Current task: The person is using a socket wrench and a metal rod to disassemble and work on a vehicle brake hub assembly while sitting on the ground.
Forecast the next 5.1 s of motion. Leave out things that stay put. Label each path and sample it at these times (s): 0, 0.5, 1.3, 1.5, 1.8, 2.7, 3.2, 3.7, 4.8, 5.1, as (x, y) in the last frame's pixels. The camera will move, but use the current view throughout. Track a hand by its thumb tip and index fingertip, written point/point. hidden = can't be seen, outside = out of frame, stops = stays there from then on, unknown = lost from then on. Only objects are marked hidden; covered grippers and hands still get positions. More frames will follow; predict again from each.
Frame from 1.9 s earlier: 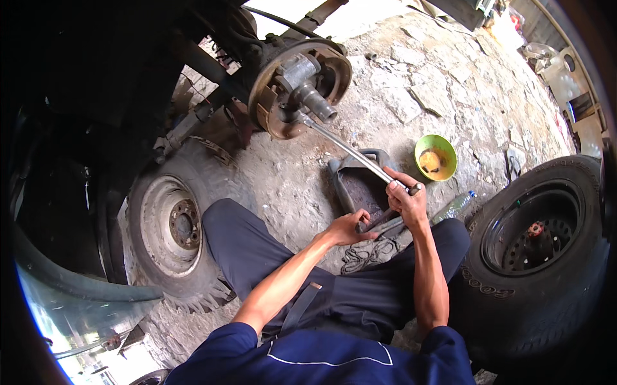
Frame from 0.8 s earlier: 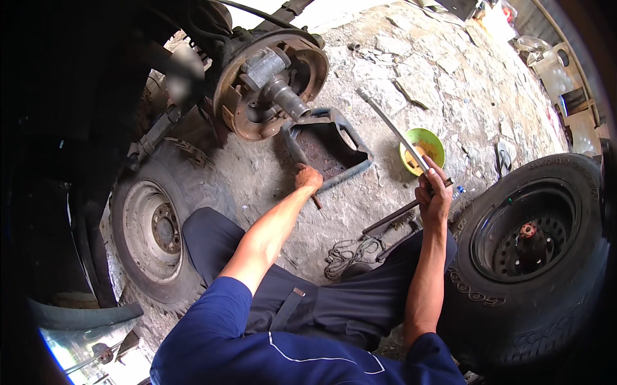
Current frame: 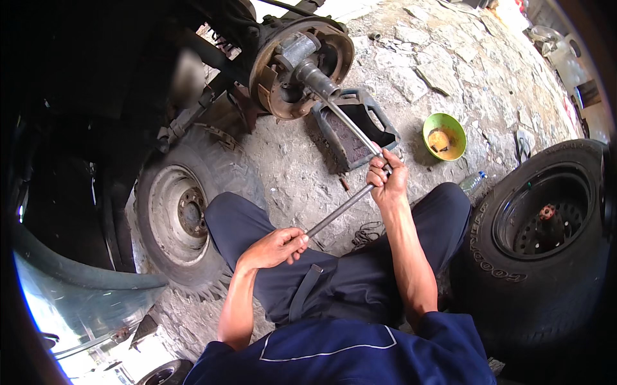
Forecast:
straight metal rod: (340, 210) (337, 214) (346, 203) (353, 196) (370, 179) (411, 161) (367, 207) (341, 218) (413, 141) (409, 155)
left hand: (308, 237)/(307, 246) (306, 242)/(301, 249) (328, 228)/(315, 228) (338, 218)/(327, 215) (372, 190)/(368, 185) (315, 113)/(324, 110) (316, 101)/(325, 99) (316, 97)/(322, 97) (314, 95)/(325, 94) (318, 96)/(330, 96)
right hand: (387, 149)/(376, 143) (382, 154)/(373, 150) (383, 140)/(374, 138) (375, 147)/(371, 141) (365, 153)/(368, 140) (378, 178)/(361, 160) (386, 161)/(381, 150) (382, 150)/(374, 148) (384, 160)/(365, 138) (380, 167)/(368, 147)

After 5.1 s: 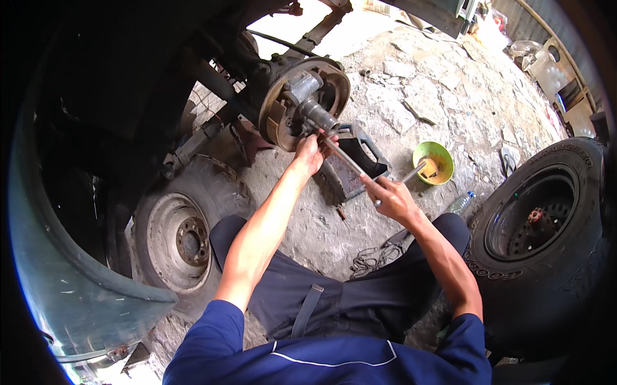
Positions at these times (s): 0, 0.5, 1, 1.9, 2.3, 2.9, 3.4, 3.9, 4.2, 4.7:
straight metal rod: (403, 181) (361, 225) (349, 227) (349, 225) (342, 231) (344, 230) (394, 199) (387, 225) (387, 232) (387, 232)
left hand: (319, 130)/(330, 130) (325, 135)/(327, 134) (325, 132)/(334, 137) (321, 135)/(330, 138) (323, 133)/(331, 136) (324, 135)/(332, 138) (325, 135)/(334, 138) (322, 136)/(329, 144) (328, 135)/(336, 144) (324, 136)/(334, 142)
right hand: (377, 193)/(366, 175) (386, 179)/(378, 172) (378, 176)/(366, 173) (371, 193)/(354, 188) (359, 197)/(349, 193) (357, 202)/(345, 196) (421, 188)/(413, 190) (423, 213)/(417, 219) (422, 192)/(421, 205) (357, 178)/(350, 183)

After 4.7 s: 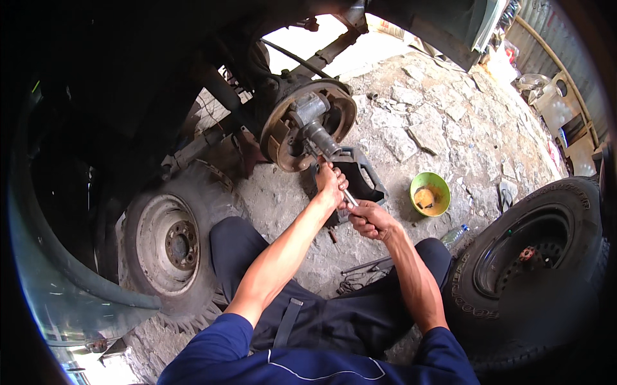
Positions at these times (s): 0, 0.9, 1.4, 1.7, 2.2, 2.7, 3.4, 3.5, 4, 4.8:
left hand: (322, 158)/(331, 165) (314, 157)/(331, 168) (313, 157)/(330, 169) (319, 160)/(336, 175) (315, 161)/(331, 180) (317, 157)/(333, 170) (317, 160)/(331, 169) (319, 162)/(330, 168) (314, 157)/(328, 173) (314, 159)/(331, 176)
right hand: (350, 204)/(343, 209) (352, 205)/(352, 212) (353, 212)/(352, 206) (353, 214)/(353, 213) (354, 217)/(353, 211) (352, 205)/(347, 211) (354, 214)/(358, 207) (350, 217)/(352, 213) (349, 217)/(342, 212) (351, 212)/(350, 215)

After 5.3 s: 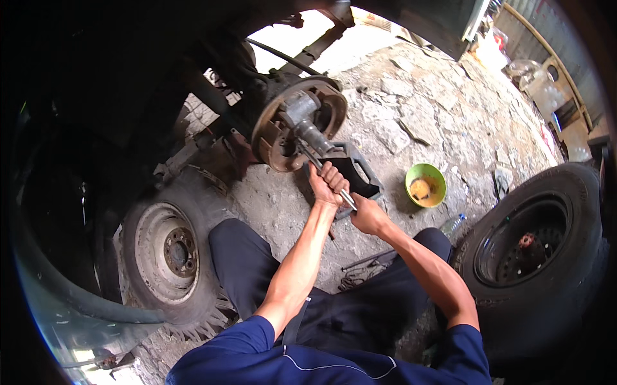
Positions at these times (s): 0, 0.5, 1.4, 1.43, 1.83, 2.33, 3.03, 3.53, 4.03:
straight metal rod: (374, 258) (374, 258) (391, 237) (393, 233) (422, 186) (405, 192) (402, 198) (414, 193) (415, 212)
left hand: (305, 159)/(321, 176) (355, 197)/(361, 209) (358, 215)/(355, 197) (358, 214)/(354, 197) (362, 209)/(358, 191) (360, 211)/(355, 194) (360, 211)/(350, 192) (355, 200)/(346, 195) (355, 186)/(361, 193)
right hand: (350, 211)/(350, 201) (384, 207)/(377, 210) (397, 229)/(393, 233) (398, 222)/(394, 225) (430, 169)/(425, 166) (413, 173)/(410, 172) (410, 178)/(406, 178) (436, 174)/(422, 184) (389, 198)/(389, 215)

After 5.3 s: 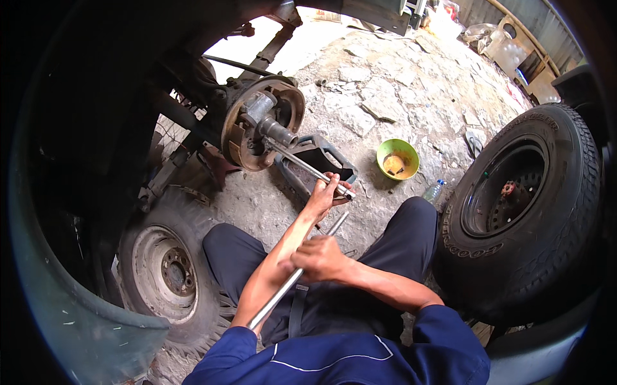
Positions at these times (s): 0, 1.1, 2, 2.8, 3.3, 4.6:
straight metal rod: (301, 269) (371, 178) (360, 189) (373, 169) (384, 152) (290, 287)
left hand: (337, 174)/(337, 177) (328, 165)/(330, 171) (329, 170)/(328, 170) (339, 171)/(334, 181) (335, 171)/(345, 180) (343, 164)/(353, 179)
right hand: (295, 258)/(299, 257) (377, 164)/(379, 165) (361, 178)/(361, 178) (380, 150)/(374, 160) (379, 146)/(375, 165) (282, 298)/(288, 295)

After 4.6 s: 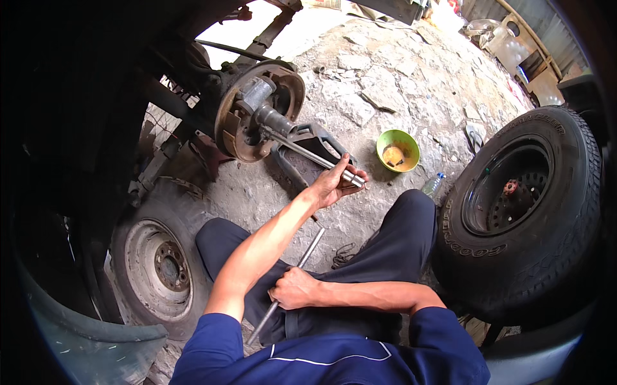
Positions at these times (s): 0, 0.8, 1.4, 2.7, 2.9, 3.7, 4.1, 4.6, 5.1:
long chrome socket wrench: (313, 157) (308, 162) (303, 167) (307, 164) (309, 170) (307, 168) (305, 163) stops
straight metal rod: (287, 285) (392, 152) (372, 155) (363, 176) (363, 186) (355, 201) (348, 204) (345, 207) (346, 198)
left hand: (344, 157)/(354, 172) (327, 162)/(344, 181) (330, 164)/(339, 188) (337, 170)/(341, 186) (342, 177)/(348, 188) (337, 176)/(333, 186) (330, 168)/(332, 186) (327, 164)/(331, 182) (338, 223)/(328, 209)
right hand: (280, 296)/(286, 293) (417, 134)/(401, 139) (390, 135)/(378, 144) (369, 160)/(357, 167) (370, 166)/(359, 171) (350, 188)/(344, 197) (351, 182)/(344, 192) (349, 181)/(342, 188) (347, 177)/(340, 182)

